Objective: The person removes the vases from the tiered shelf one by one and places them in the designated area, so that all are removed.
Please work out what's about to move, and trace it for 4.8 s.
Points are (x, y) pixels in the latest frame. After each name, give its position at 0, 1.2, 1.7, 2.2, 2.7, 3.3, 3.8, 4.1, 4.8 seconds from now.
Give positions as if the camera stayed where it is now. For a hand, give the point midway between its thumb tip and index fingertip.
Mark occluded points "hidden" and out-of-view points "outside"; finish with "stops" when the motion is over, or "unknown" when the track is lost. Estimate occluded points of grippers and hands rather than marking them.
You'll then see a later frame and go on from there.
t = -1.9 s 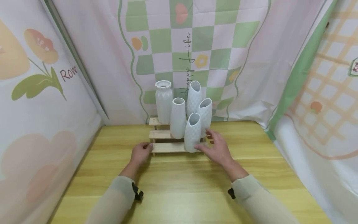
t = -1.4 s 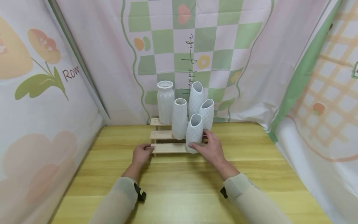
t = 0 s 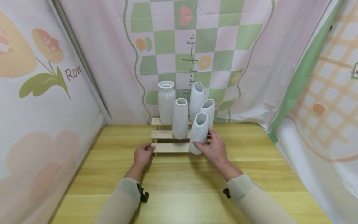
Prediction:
white diamond-textured vase with slanted mouth: (199, 134) (211, 135) (216, 134) (220, 133) (223, 131) (225, 130) (226, 129) stops
right hand: (207, 136) (219, 137) (225, 137) (228, 136) (230, 134) (233, 132) (233, 131) stops

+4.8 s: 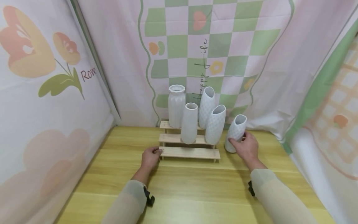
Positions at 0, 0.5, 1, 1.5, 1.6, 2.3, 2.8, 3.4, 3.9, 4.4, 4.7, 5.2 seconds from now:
right hand: (243, 136) (242, 135) (242, 136) (243, 135) (243, 135) (248, 135) (242, 136) (228, 135) (224, 130) stops

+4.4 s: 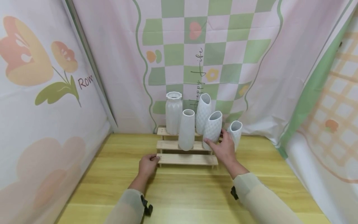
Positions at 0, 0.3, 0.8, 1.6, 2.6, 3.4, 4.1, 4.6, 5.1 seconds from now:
white diamond-textured vase with slanted mouth: (212, 131) (212, 131) (212, 131) (216, 134) (224, 138) (231, 139) (238, 142) (240, 144) (243, 145)
right hand: (220, 133) (220, 133) (219, 133) (223, 136) (232, 141) (238, 142) (245, 144) (248, 146) (251, 147)

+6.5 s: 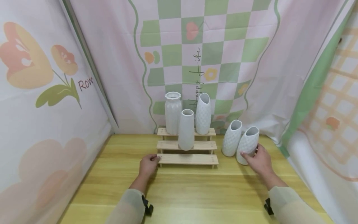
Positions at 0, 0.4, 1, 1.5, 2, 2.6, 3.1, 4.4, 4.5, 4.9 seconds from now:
right hand: (255, 147) (256, 147) (256, 148) (257, 148) (258, 148) (262, 150) (257, 152) (245, 154) (244, 154) (240, 153)

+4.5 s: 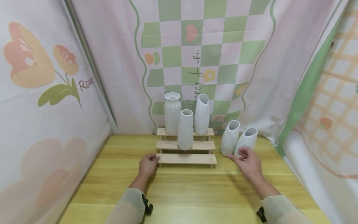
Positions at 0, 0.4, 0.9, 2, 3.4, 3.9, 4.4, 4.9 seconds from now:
right hand: (242, 153) (238, 152) (230, 151) (216, 147) (199, 141) (198, 137) (194, 137) (193, 137)

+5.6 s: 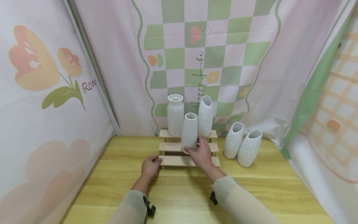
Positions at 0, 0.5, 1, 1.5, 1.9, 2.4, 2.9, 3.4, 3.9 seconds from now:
white tapered vase with round mouth: (190, 133) (191, 136) (193, 142) (201, 144) (206, 145) (212, 146) (218, 147) (224, 147) (230, 148)
right hand: (197, 141) (199, 143) (202, 150) (210, 153) (214, 154) (220, 155) (225, 156) (232, 156) (238, 156)

